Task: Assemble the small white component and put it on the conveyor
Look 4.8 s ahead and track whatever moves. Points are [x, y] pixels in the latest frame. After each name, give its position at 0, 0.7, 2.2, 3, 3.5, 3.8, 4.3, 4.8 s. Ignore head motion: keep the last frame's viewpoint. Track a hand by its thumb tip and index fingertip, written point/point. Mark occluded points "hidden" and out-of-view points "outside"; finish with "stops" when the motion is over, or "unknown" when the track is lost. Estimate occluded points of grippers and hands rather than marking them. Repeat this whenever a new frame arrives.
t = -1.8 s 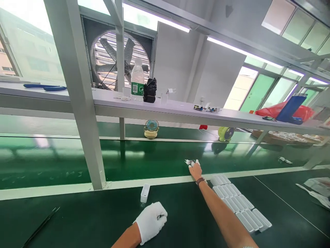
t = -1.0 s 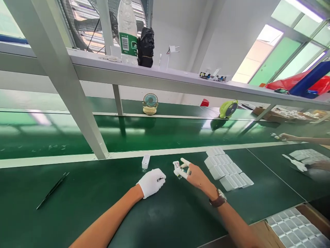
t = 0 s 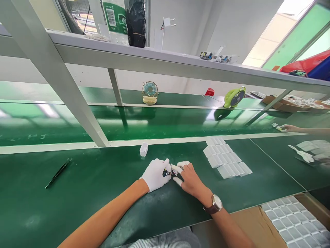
small circuit board with wired white plug cap: [171, 172] [170, 165] [166, 160] [165, 160] [165, 160] [163, 161] [160, 164] [157, 159]
white plastic charger casing: [144, 149] [144, 149] [155, 163] [155, 163] [156, 163] [157, 163] [158, 163] [157, 160]
left hand: [169, 175]/[170, 167] [148, 156]/[139, 139] [159, 168]/[161, 153] [160, 169]/[162, 156] [160, 168]/[162, 157] [161, 167]/[162, 163] [159, 169]/[162, 163] [159, 164]/[156, 157]
right hand: [177, 177]/[173, 170] [174, 170]/[169, 157] [169, 168]/[165, 154] [170, 167]/[165, 155] [168, 168]/[164, 155] [167, 168]/[162, 156] [165, 169]/[164, 154] [167, 161]/[164, 154]

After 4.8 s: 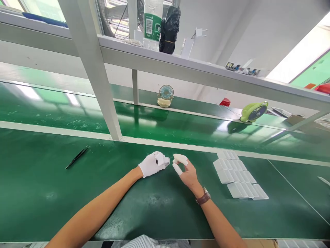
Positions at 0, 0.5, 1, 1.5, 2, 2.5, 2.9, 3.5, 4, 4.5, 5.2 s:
small circuit board with wired white plug cap: [167, 161] [161, 158] [164, 151] [162, 159] [162, 158] [162, 158] [162, 158] [162, 158] [162, 159] [161, 158] [169, 152]
left hand: [167, 166]/[164, 159] [160, 155]/[159, 146] [154, 151]/[156, 143] [161, 159]/[162, 147] [160, 159]/[162, 148] [161, 159]/[162, 149] [161, 159]/[162, 148] [161, 159]/[162, 149] [161, 157]/[163, 149] [164, 167]/[163, 149] [166, 162]/[166, 152]
right hand: [176, 165]/[174, 157] [168, 167]/[162, 160] [170, 163]/[166, 157] [167, 168]/[162, 160] [167, 167]/[166, 157] [167, 168]/[167, 157] [167, 168]/[169, 157] [170, 165]/[171, 155] [167, 168]/[164, 160] [170, 165]/[169, 155] [175, 156]/[171, 158]

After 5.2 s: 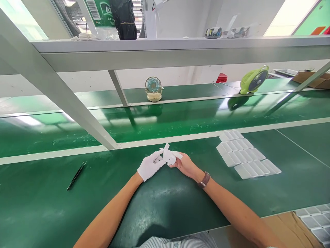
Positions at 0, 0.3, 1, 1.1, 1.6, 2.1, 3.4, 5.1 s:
small circuit board with wired white plug cap: [166, 149] [166, 154] [170, 149] [173, 146] [165, 150] [173, 144] [168, 155] [130, 126]
white plastic charger casing: [169, 157] [171, 159] [170, 157] [169, 155] [167, 156] [168, 153] [169, 160] [131, 129]
left hand: [164, 161]/[164, 150] [164, 159]/[164, 152] [162, 158]/[162, 150] [156, 155]/[157, 148] [154, 154]/[155, 148] [161, 159]/[157, 148] [168, 168]/[165, 150] [136, 134]/[134, 131]
right hand: [173, 153]/[169, 155] [171, 154]/[168, 160] [171, 155]/[167, 154] [170, 157]/[170, 151] [170, 160]/[165, 154] [172, 153]/[170, 150] [169, 156]/[163, 158] [166, 167]/[162, 160]

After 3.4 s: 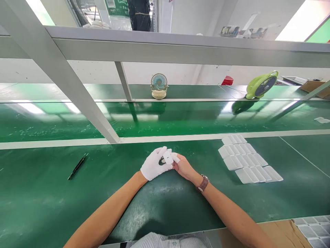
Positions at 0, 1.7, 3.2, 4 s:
small circuit board with wired white plug cap: [168, 154] [132, 121] [98, 122] [98, 122]
white plastic charger casing: [169, 158] [133, 124] [103, 124] [103, 124]
white plastic charger casing: hidden hidden [196, 147] [157, 145]
left hand: [169, 166]/[167, 148] [139, 130]/[137, 127] [195, 150]/[191, 152] [160, 151]/[156, 155]
right hand: [171, 154]/[165, 155] [167, 165]/[163, 158] [166, 169]/[164, 163] [172, 154]/[172, 152]

